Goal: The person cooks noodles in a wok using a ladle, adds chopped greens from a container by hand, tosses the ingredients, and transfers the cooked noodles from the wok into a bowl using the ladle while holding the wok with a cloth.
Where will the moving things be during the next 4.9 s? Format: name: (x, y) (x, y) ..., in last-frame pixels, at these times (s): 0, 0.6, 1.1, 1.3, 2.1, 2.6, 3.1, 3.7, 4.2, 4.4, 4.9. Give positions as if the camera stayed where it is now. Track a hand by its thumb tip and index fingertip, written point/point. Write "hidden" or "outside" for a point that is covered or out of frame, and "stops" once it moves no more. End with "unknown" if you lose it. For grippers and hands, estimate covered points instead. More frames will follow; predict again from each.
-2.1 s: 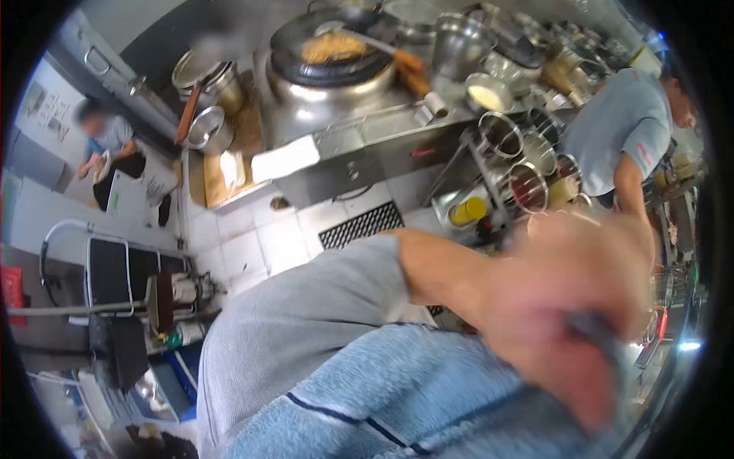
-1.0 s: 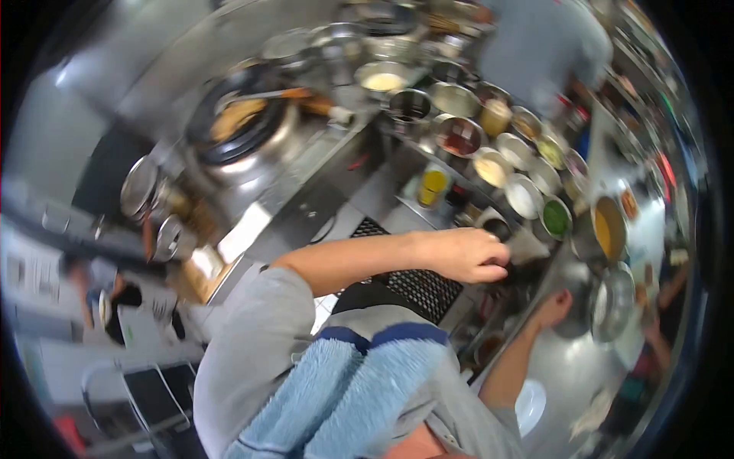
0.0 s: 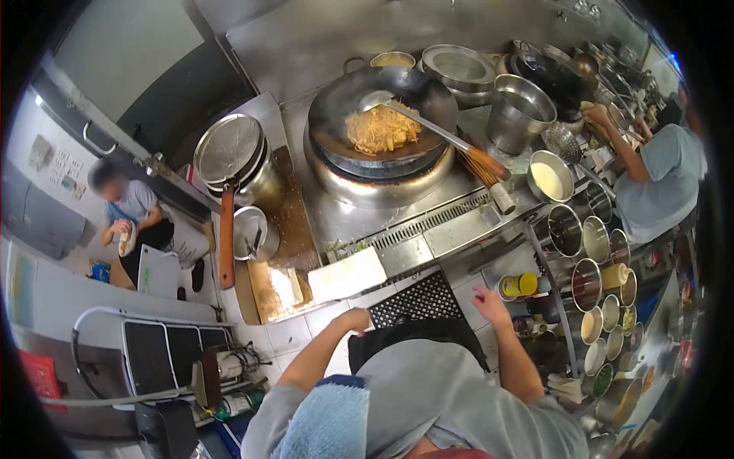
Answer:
left hand: (363, 329)/(362, 329) (431, 189)/(429, 184) (422, 153)/(417, 147) (421, 155)/(416, 148) (421, 154)/(416, 148) (418, 156)/(415, 153) (419, 156)/(416, 157) (421, 154)/(417, 155) (429, 147)/(425, 150) (429, 149)/(425, 154) (431, 151)/(425, 156)
right hand: (474, 301)/(476, 290) (486, 249)/(483, 249) unknown

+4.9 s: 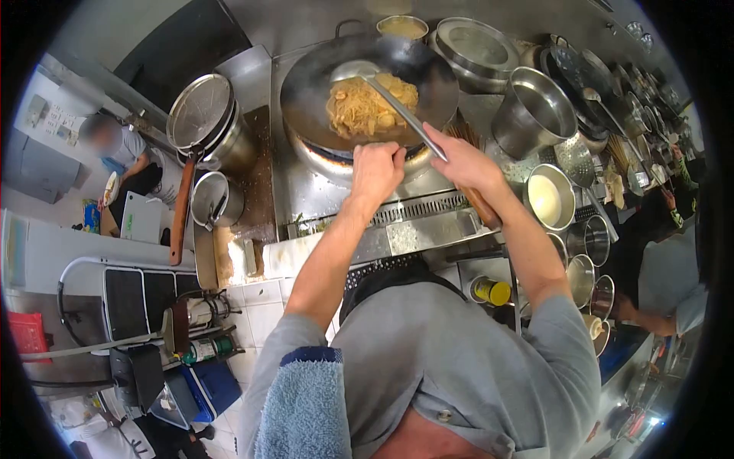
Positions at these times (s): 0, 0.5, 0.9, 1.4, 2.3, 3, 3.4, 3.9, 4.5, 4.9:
metal ladle with wooden handle: (417, 127) (427, 109) (407, 104) (434, 107) stops
left hand: (402, 148)/(394, 151) (406, 149)/(400, 154) (407, 147)/(403, 147) (425, 295)/(413, 301) (455, 416)/(442, 402) (442, 428)/(428, 410) (422, 430)/(411, 411) (397, 449)/(387, 428) outside/(397, 454) (412, 368)/(409, 357)
right hand: (435, 160)/(428, 121) (421, 138)/(419, 108) (430, 134)/(413, 103) (428, 264)/(429, 243) (450, 372)/(453, 367) (433, 379)/(433, 374) (429, 387)/(431, 384) (408, 413)/(413, 411) (494, 458)/(497, 455) (492, 458)/(493, 456)

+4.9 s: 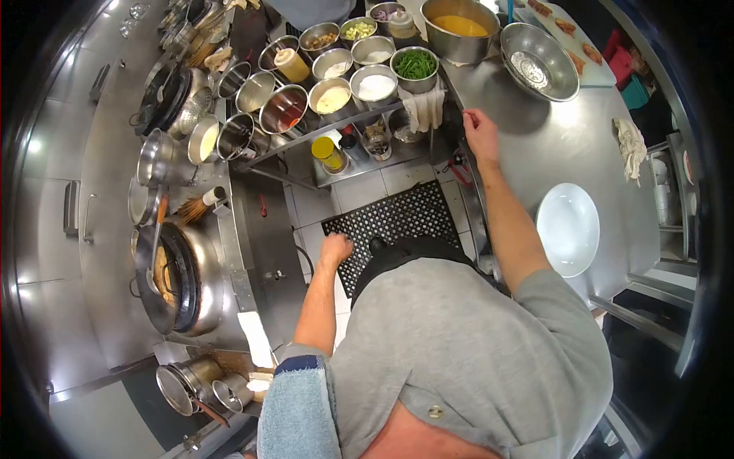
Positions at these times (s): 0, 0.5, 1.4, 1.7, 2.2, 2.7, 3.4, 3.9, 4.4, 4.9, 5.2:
left hand: (355, 244)/(348, 246) (363, 285)/(362, 288) (361, 275)/(360, 278) (361, 278)/(359, 280) (361, 278)/(360, 281) (361, 281)/(360, 285) (359, 279)/(359, 283) (340, 231)/(333, 236) (332, 193)/(328, 193) (344, 260)/(337, 259) (349, 277)/(343, 278)

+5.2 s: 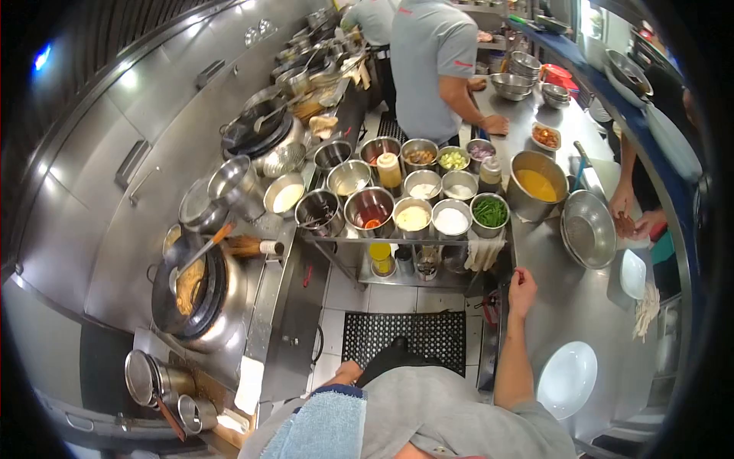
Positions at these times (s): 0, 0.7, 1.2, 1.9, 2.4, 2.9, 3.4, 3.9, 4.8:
left hand: (360, 371)/(353, 370) (358, 382)/(353, 382) (360, 387)/(354, 388) (361, 383)/(357, 384) (360, 383)/(356, 384) (361, 382)/(356, 383) (362, 382)/(356, 383) (364, 376)/(352, 369) (362, 373)/(360, 372)

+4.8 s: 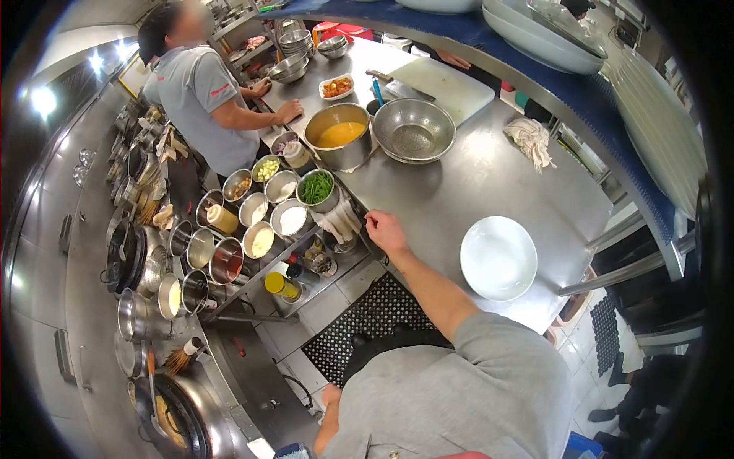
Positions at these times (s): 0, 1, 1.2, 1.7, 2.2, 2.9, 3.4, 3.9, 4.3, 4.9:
left hand: (335, 386)/(335, 386) (335, 389)/(337, 390) (334, 389)/(336, 389) (334, 388)/(335, 389) (334, 390)/(336, 390) (340, 394)/(338, 393) (340, 396)/(341, 395) (343, 393)/(344, 393) (343, 393)/(342, 395) (347, 417)/(345, 414)

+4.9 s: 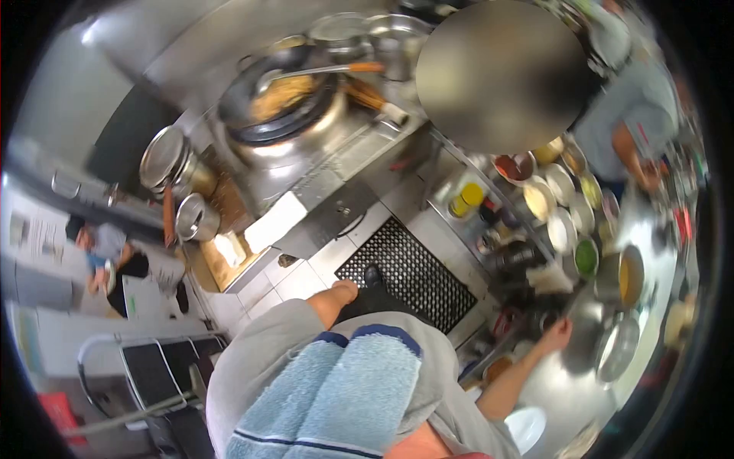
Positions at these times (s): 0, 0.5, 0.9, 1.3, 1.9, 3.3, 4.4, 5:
metal ladle with wooden handle: (318, 70) (318, 70) (309, 71) (318, 69) (325, 64) (333, 88) (334, 84) (328, 78)
stir-fried noodles: (282, 98) (282, 98) (282, 98) (273, 90) (268, 70) (271, 59) (264, 52) (265, 76)
left hand: (347, 297)/(348, 293) (345, 264)/(343, 267) (328, 272)/(325, 275) (342, 305)/(346, 313) (299, 92)/(293, 86) (310, 93)/(308, 100) (322, 104)/(319, 107) (314, 109)/(312, 105)
right hand: (564, 319)/(566, 317) (413, 212)/(415, 208) (327, 69)/(324, 64) (332, 72)/(322, 64) (327, 71)/(326, 64) (359, 84)/(343, 74) (345, 83)/(330, 68) (323, 84)/(324, 73)

